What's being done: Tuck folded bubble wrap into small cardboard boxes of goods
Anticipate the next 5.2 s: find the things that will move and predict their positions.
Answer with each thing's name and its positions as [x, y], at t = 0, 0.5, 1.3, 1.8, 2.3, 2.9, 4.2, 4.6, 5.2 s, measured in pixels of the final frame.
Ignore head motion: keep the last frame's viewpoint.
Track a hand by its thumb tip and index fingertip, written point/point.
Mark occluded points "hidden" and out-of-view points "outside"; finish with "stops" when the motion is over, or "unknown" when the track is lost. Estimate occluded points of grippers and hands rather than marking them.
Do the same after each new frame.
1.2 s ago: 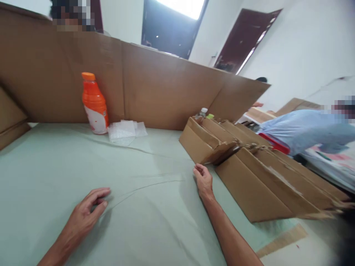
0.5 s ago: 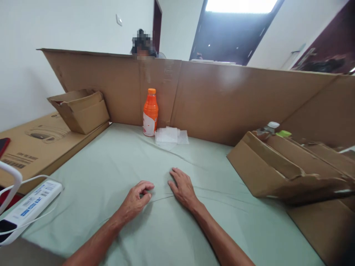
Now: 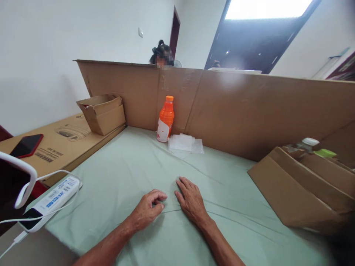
small cardboard box of snack packets: [104, 114] [104, 114] [104, 114] [108, 112] [116, 120] [146, 189] [182, 160] stops
folded bubble wrap: [182, 143] [182, 143] [182, 143] [182, 143] [182, 143] [182, 143] hidden [200, 131] [226, 216]
left hand: [162, 207]/[168, 201] [162, 206]/[167, 199] [120, 148]/[125, 141] [100, 111]/[99, 101] [107, 120]/[113, 120] [97, 196]/[87, 172] [158, 177]/[155, 171] [157, 176]/[154, 173] [154, 176]/[153, 167]

